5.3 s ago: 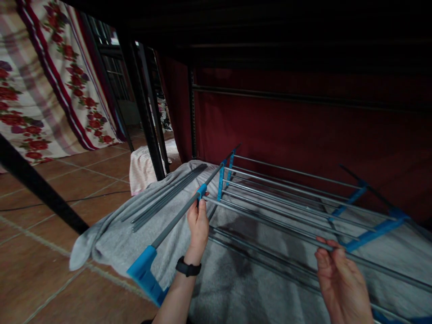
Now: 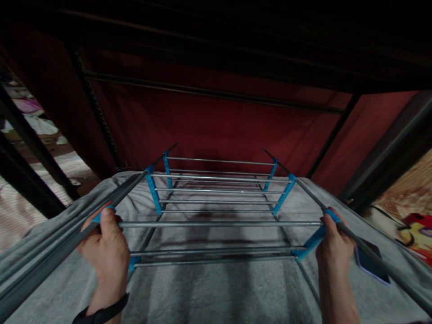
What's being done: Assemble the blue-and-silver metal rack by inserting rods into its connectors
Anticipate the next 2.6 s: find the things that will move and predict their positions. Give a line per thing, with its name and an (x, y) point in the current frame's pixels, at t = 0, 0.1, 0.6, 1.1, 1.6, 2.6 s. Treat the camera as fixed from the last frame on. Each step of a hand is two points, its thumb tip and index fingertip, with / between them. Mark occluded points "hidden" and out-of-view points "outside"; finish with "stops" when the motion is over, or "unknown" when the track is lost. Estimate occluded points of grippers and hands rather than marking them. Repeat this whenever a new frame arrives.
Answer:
left hand: (111, 210)/(112, 204) (110, 210)/(112, 204) (111, 208)/(114, 203) (120, 213)/(113, 200) stops
right hand: (326, 214)/(330, 210) (326, 214)/(330, 210) (325, 213)/(329, 209) (319, 219)/(328, 207) stops

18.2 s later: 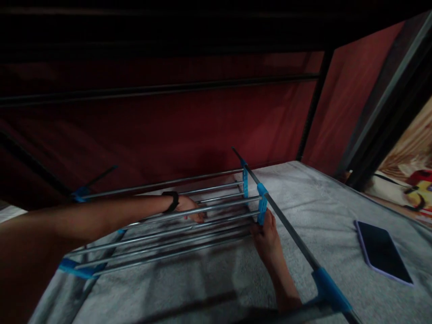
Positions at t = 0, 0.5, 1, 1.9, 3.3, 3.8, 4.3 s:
blue-and-silver metal rack: (186, 227) (168, 266) (167, 265) (164, 264) (175, 242) (180, 237) (181, 237)
left hand: (202, 225)/(204, 218) (222, 188)/(224, 183) outside outside unknown

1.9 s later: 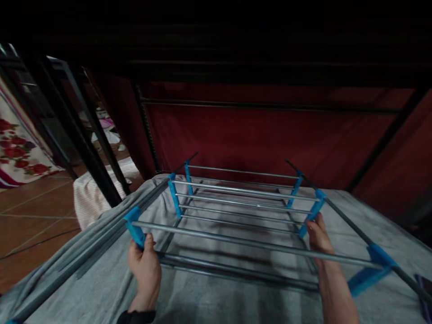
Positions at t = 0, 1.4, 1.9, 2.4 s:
blue-and-silver metal rack: (233, 225) (236, 215) stops
right hand: (306, 220)/(308, 209) (313, 232)/(309, 228) (323, 246)/(317, 242) (357, 277)/(361, 270)

